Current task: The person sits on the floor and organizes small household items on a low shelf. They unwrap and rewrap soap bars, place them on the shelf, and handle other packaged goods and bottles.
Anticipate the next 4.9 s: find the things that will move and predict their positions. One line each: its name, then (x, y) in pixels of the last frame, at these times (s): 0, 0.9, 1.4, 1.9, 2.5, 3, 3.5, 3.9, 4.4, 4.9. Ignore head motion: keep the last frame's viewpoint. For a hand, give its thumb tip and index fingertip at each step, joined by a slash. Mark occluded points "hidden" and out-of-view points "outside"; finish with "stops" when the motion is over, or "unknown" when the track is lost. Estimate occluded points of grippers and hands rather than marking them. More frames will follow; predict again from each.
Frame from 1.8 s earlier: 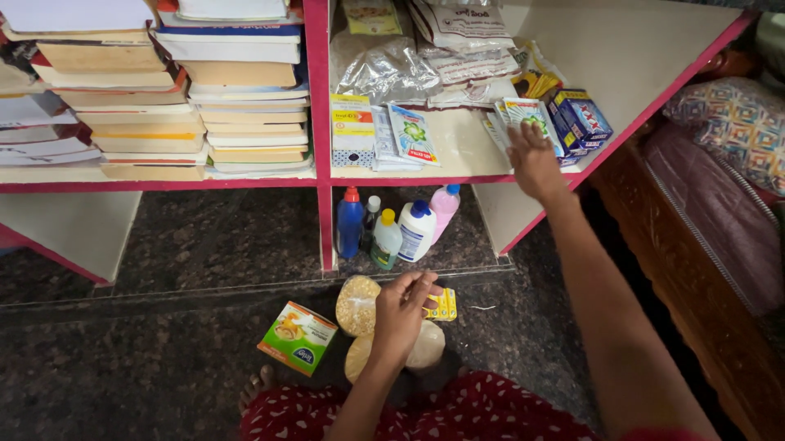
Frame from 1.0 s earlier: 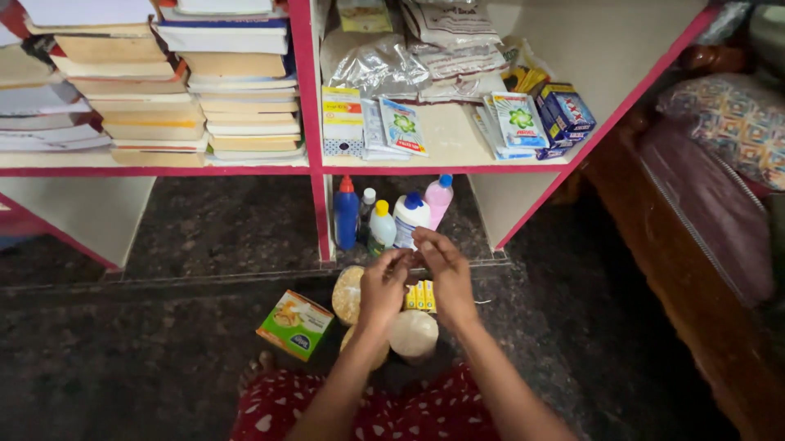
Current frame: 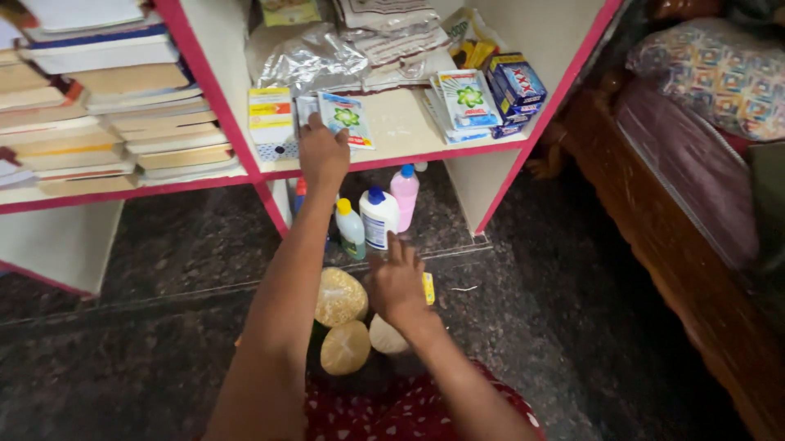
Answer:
Ariel detergent sachet: (346, 120) (388, 95) (466, 86) (473, 88) (469, 86) (467, 85) (480, 88) stops
Ariel detergent sachet: (308, 108) (308, 108) (308, 108) (308, 108) (308, 108) (308, 108) (308, 108) (321, 114) (323, 111) (429, 65)
left hand: (344, 133)/(316, 118) (377, 93)/(369, 83) (462, 92)/(463, 84) (477, 104)/(451, 95) (475, 126)/(486, 91) (482, 120)/(480, 85) (454, 143)/(450, 97) (366, 129)/(325, 103) (344, 121)/(344, 120) (407, 77)/(421, 67)
right hand: (373, 276)/(376, 253) (381, 282)/(385, 264) (396, 284)/(399, 248) (396, 280)/(397, 251) (396, 285)/(392, 260) (384, 292)/(392, 258) (387, 289)/(388, 274) (380, 290)/(380, 278) stops

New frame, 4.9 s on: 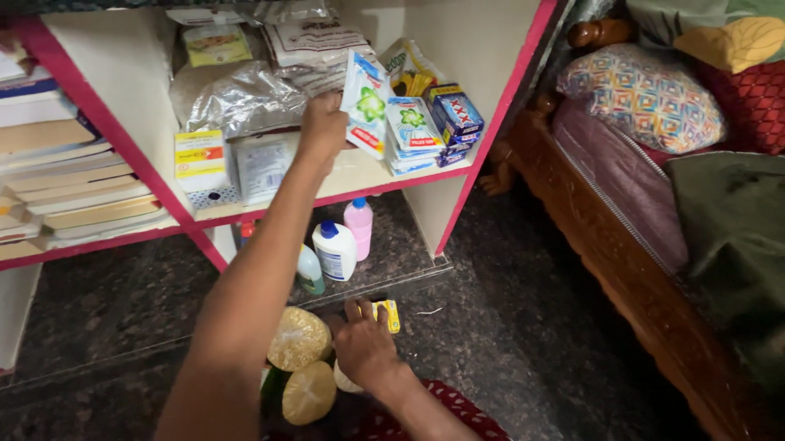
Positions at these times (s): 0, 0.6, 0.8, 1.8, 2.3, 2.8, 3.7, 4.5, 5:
Ariel detergent sachet: (365, 104) (405, 108) (413, 111) (404, 112) (412, 117) stops
Ariel detergent sachet: (266, 167) (266, 167) (266, 167) (266, 167) (266, 167) (261, 162) (304, 115) (314, 165) (324, 170)
left hand: (345, 116)/(358, 106) (399, 105)/(385, 97) (413, 117)/(389, 88) (431, 149)/(411, 116) (346, 159)/(323, 121) (296, 168)/(273, 157) (296, 129)/(296, 103) (315, 174)/(280, 136) (328, 189)/(330, 181)

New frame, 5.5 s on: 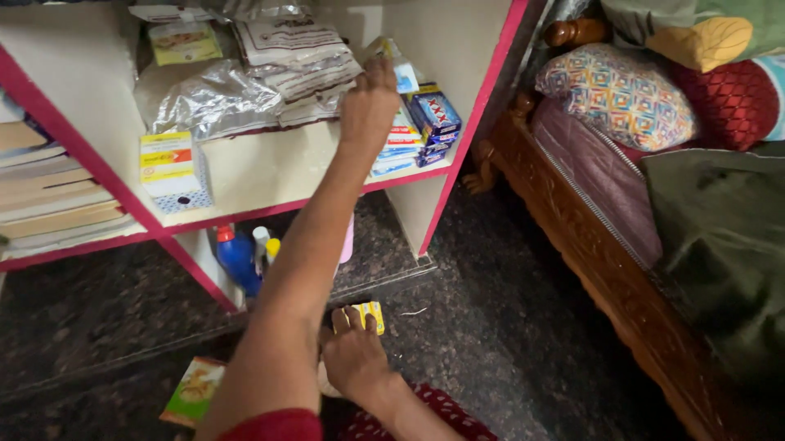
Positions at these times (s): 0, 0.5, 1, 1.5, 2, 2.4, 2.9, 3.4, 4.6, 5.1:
Ariel detergent sachet: (395, 69) (382, 107) (383, 110) (384, 114) (385, 115) (384, 115) (388, 120) (384, 113) (389, 114) (379, 131)
left hand: (377, 89)/(380, 61) (380, 98)/(346, 91) (370, 130)/(365, 125) (371, 131)/(373, 135) (370, 123)/(364, 123) (368, 114)/(356, 114) (405, 156)/(384, 107) (397, 143)/(394, 115) (363, 110)/(374, 129) (347, 213)/(332, 194)
right hand: (327, 354)/(320, 324) (334, 352)/(334, 328) (342, 347)/(334, 324) (338, 355)/(332, 331) (337, 355)/(336, 330) (342, 351)/(334, 331) (334, 355)/(326, 336) (332, 357)/(327, 329) (337, 351)/(329, 326) (355, 334)/(352, 307)

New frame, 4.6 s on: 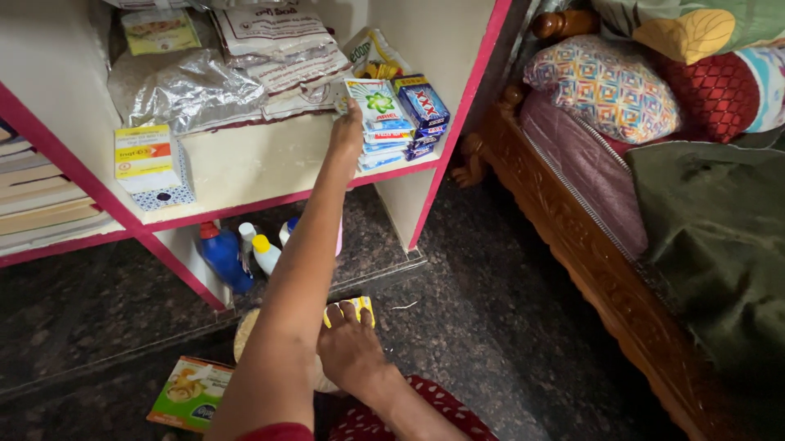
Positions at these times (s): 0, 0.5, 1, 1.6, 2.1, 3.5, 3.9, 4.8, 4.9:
Ariel detergent sachet: (378, 105) (367, 120) stops
yellow soap bar multipack: (350, 312) (350, 312) (350, 312) (350, 312) (350, 312) (358, 332) (374, 363) (274, 326) (271, 323)
left hand: (352, 101)/(363, 121) (336, 205)/(321, 187) (314, 279)/(311, 277) (223, 336)/(222, 327) (214, 345)/(222, 334) (242, 373)/(258, 365) (249, 357)/(263, 350) (255, 316)/(263, 315) (251, 315)/(258, 307)
right hand: (327, 344)/(319, 320) (345, 327)/(342, 301) (357, 315)/(354, 295) (348, 323)/(346, 306) (360, 329)/(364, 313) (364, 352)/(377, 319) (368, 353)/(384, 323) (294, 366)/(302, 285) (289, 363)/(302, 282)

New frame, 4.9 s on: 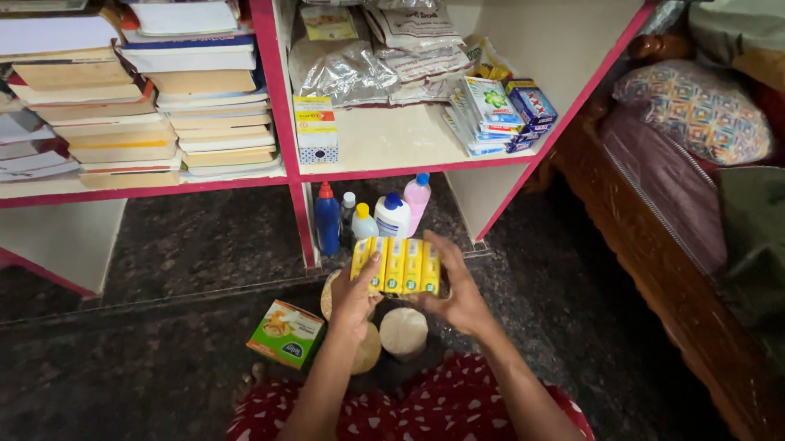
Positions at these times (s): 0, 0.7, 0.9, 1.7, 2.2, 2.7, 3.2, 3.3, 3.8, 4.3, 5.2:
yellow soap bar multipack: (396, 266) (422, 277) (421, 279) (410, 295) (424, 310) (418, 306) (411, 291) (411, 291) (417, 278) (428, 272) (435, 268)
left hand: (377, 258)/(377, 256) (412, 276)/(395, 244) (409, 278)/(392, 245) (425, 311)/(400, 256) (420, 314)/(409, 261) (403, 277)/(391, 259) (408, 281)/(401, 265) (409, 281)/(405, 262) (416, 282)/(400, 267) (404, 279)/(395, 264) (421, 283)/(404, 268)
right hand: (413, 299)/(430, 234) (429, 293)/(441, 246) (433, 296)/(441, 251) (428, 283)/(422, 266) (431, 300)/(412, 277) (414, 306)/(412, 248) (391, 302)/(432, 234) (391, 302)/(431, 234) (402, 288)/(442, 237) (402, 292)/(442, 239) (408, 290)/(453, 237)

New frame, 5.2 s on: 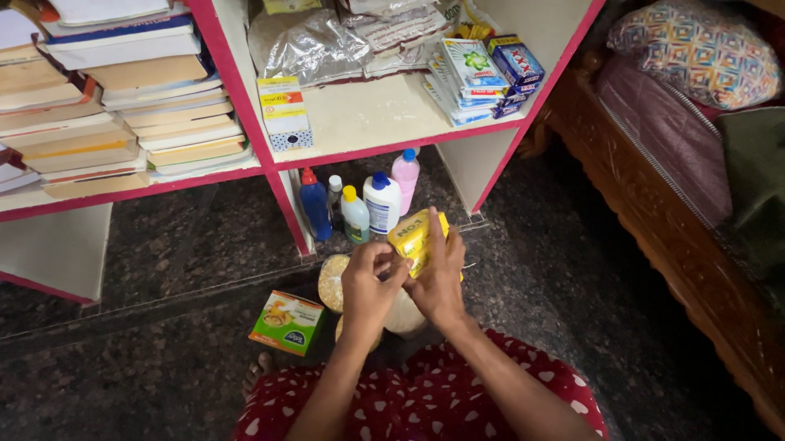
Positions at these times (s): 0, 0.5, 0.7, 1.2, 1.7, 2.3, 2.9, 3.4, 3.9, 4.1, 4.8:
yellow soap bar multipack: (421, 245) (427, 249) (427, 249) (425, 242) (424, 238) (416, 245) (410, 260) (417, 272) (402, 268) (403, 278) (393, 303)
left hand: (408, 262)/(390, 248) (396, 266)/(374, 232) (398, 274)/(387, 237) (393, 259)/(384, 233) (399, 257)/(387, 236) (386, 254)/(380, 240) (410, 263)/(386, 240) (407, 273)/(397, 261) (400, 261)/(376, 250) (393, 256)/(373, 253) (365, 271)/(378, 272)
right hand: (397, 269)/(437, 213) (401, 272)/(422, 219) (401, 276)/(418, 229) (399, 265)/(433, 211) (399, 264)/(440, 202) (394, 264)/(408, 217) (401, 297)/(412, 224) (415, 308)/(411, 225) (395, 286)/(405, 245) (389, 309)/(402, 249) (390, 340)/(395, 270)

